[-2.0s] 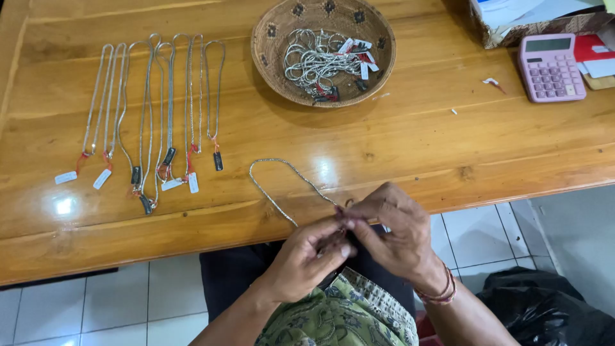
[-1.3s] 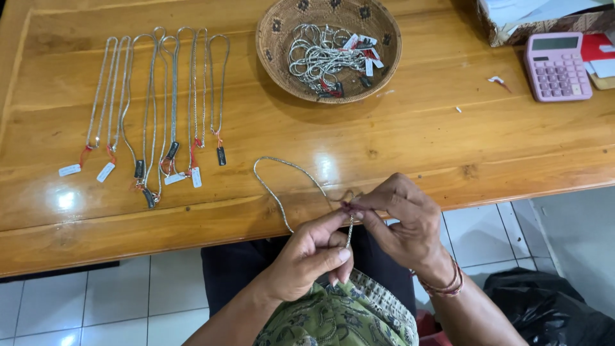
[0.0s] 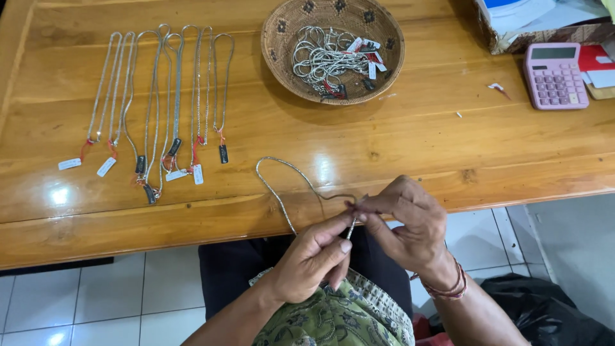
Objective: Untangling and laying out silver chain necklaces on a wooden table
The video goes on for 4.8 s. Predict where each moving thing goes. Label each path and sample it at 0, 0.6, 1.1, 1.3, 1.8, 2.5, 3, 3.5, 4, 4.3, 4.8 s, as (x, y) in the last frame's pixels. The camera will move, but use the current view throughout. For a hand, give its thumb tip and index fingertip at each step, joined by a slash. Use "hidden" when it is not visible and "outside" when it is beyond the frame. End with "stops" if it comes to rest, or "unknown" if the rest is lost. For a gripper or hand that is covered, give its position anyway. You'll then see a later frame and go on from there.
silver chain necklace: (322, 197) (320, 203) (321, 201) (329, 191) (321, 206) (352, 228) (351, 222) (355, 220) (349, 231) (346, 239) (335, 228)
small maroon polishing cloth: (353, 209) (351, 225) (351, 219) (347, 213) (346, 218) hidden hidden (339, 256) (343, 237) (345, 226) (330, 222)
left hand: (351, 246)/(369, 210) (351, 237)/(361, 245) (348, 253)/(368, 213) (349, 252)/(363, 196) (345, 242)/(364, 209) (357, 266)/(374, 233) (350, 249)/(367, 210) (344, 264)/(366, 200) (351, 256)/(353, 269) (349, 258)/(367, 242) (340, 245)/(351, 190)
right hand: (359, 211)/(361, 203) (353, 233)/(350, 225) (350, 230)/(350, 218) (351, 217)/(354, 210) (350, 222)/(352, 213) (346, 245)/(346, 234) (343, 255)/(345, 244) (345, 259)/(343, 245) (350, 258)/(345, 240) (346, 235)/(345, 232) (337, 221)/(337, 216)

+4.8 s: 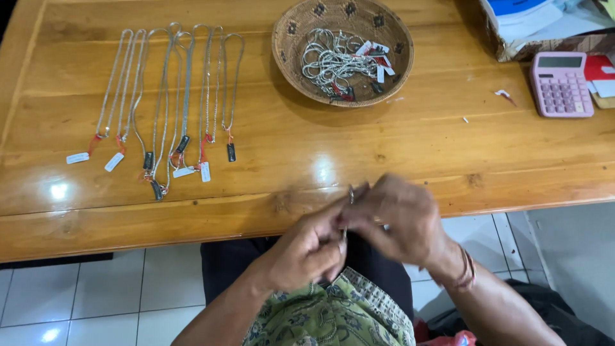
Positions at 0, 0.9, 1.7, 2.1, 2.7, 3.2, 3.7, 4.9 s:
silver chain necklace: (345, 229) (341, 208) (341, 218) (345, 200) (343, 205) (327, 211) (327, 211) (349, 211)
small maroon polishing cloth: (341, 222) (340, 193) (341, 197) (341, 215) (341, 243) (354, 222) (366, 202) hidden
left hand: (349, 245)/(361, 192) (346, 223)/(345, 237) (343, 232)/(363, 209) (342, 234)/(360, 190) (349, 245)/(352, 176) (320, 197)/(350, 184) (321, 202)/(355, 193) (333, 256)/(365, 236)
right hand: (347, 221)/(347, 216) (343, 198)/(343, 188) (347, 201)/(348, 198) (341, 219)/(342, 214) (347, 246)/(344, 240) (323, 255)/(322, 251) (371, 211)/(372, 205) (343, 234)/(343, 231)

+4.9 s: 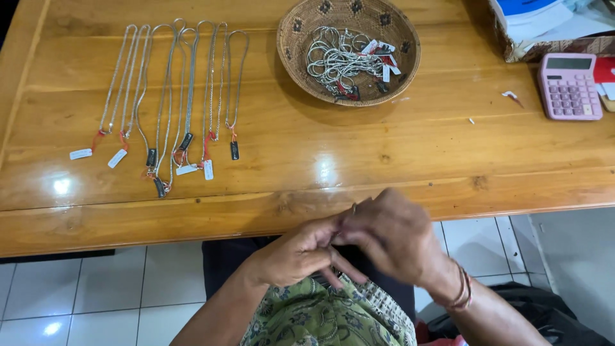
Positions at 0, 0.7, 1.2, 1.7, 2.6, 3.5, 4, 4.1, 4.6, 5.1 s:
silver chain necklace: (352, 211) (345, 228) (345, 233) (345, 217) (352, 214) (343, 235) (350, 218) (341, 229) (343, 222) (343, 232)
small maroon polishing cloth: hidden (338, 227) (351, 208) (351, 199) hidden hidden hidden (346, 209) (347, 204) (347, 210)
left hand: (335, 257)/(367, 237) (344, 243)/(360, 198) (345, 254)/(370, 215) (346, 232)/(364, 215) (347, 247)/(357, 247) (346, 254)/(356, 198) (343, 258)/(363, 202) (351, 254)/(364, 193) (345, 237)/(365, 226) (340, 249)/(366, 194)
right hand: (346, 235)/(346, 232) (343, 230)/(342, 223) (356, 214)/(362, 209) (356, 205)/(354, 196) (345, 235)/(348, 226) (343, 231)/(344, 229) (341, 240)/(342, 234) (355, 216)/(353, 204) (355, 208)/(352, 197) (354, 220)/(353, 207)

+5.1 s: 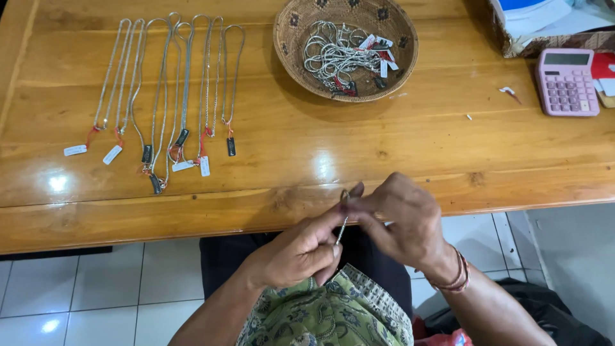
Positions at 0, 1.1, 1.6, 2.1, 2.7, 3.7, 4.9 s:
silver chain necklace: (341, 229) (348, 213) (349, 213) (342, 243) (345, 237) (344, 237) (339, 235)
small maroon polishing cloth: (345, 207) hidden (330, 231) (343, 219) (346, 212) (347, 210) (339, 212)
left hand: (339, 246)/(365, 190) (342, 249)/(353, 242) (342, 258)/(360, 206) (343, 266)/(366, 222) (348, 256)/(368, 219) (348, 258)/(364, 208) (341, 253)/(362, 221)
right hand: (352, 217)/(352, 204) (335, 240)/(337, 232) (335, 242)/(338, 232) (348, 228)/(351, 214) (352, 222)/(355, 216) (353, 214)/(358, 216) (343, 223)/(345, 217)

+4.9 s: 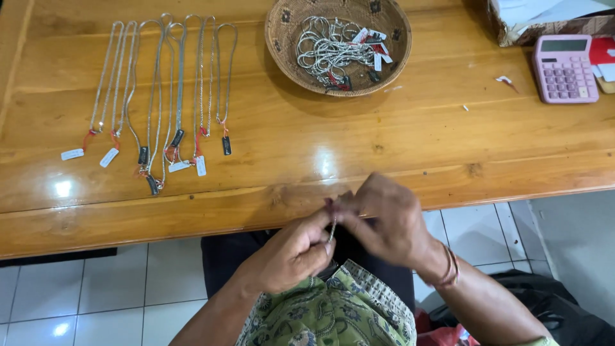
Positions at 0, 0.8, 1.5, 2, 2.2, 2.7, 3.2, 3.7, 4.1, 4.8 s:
silver chain necklace: (332, 229) (333, 226) (332, 238) (336, 222) (338, 216) (331, 235) (338, 209) (332, 226) (328, 209) (335, 169)
small maroon polishing cloth: (332, 206) (332, 210) (328, 224) (328, 217) (328, 215) (329, 213) (329, 217) (352, 196) (362, 235) (343, 204)
left hand: (335, 247)/(356, 214) (336, 235)/(324, 256) (340, 256)/(352, 208) (335, 242)/(341, 243) (337, 241)/(338, 253) (334, 253)/(349, 208) (335, 238)/(337, 245) (326, 243)/(351, 227) (291, 214)/(323, 202) (303, 166)/(290, 183)
right hand: (336, 216)/(337, 210) (336, 218)/(338, 208) (333, 230)/(334, 226) (331, 230)/(332, 222) (329, 241)/(332, 231) (329, 221)/(329, 221) (328, 229)/(331, 229) (352, 192)/(349, 195) (370, 239)/(364, 242) (343, 215)/(342, 204)

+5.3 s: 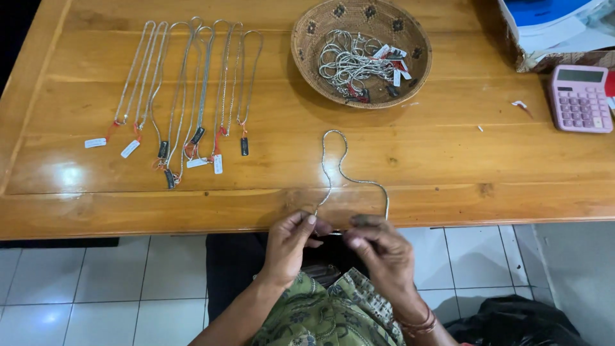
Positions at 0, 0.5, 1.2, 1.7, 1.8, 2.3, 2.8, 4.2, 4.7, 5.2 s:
silver chain necklace: (341, 173) (331, 194) hidden hidden hidden hidden hidden (335, 243) (333, 250) (347, 265)
small maroon polishing cloth: (354, 229) (349, 219) (341, 226) (345, 230) (344, 227) (346, 232) (351, 230) (351, 235) (331, 236) hidden
left hand: (314, 219)/(323, 225) (317, 223)/(322, 226) (336, 225)/(340, 226) (342, 231)/(347, 230) (333, 225)/(339, 225) (338, 228)/(342, 232) (342, 238)/(344, 237) (334, 252)/(334, 254) (337, 252)/(338, 258) (347, 268)/(331, 275)
right hand: (351, 242)/(350, 236) (353, 224)/(351, 219) (349, 232)/(350, 225) (355, 235)/(355, 230) (363, 237)/(362, 234) (358, 242)/(354, 233) (356, 243)/(359, 213) (346, 244)/(349, 233) (346, 255)/(343, 236) (355, 269)/(354, 257)

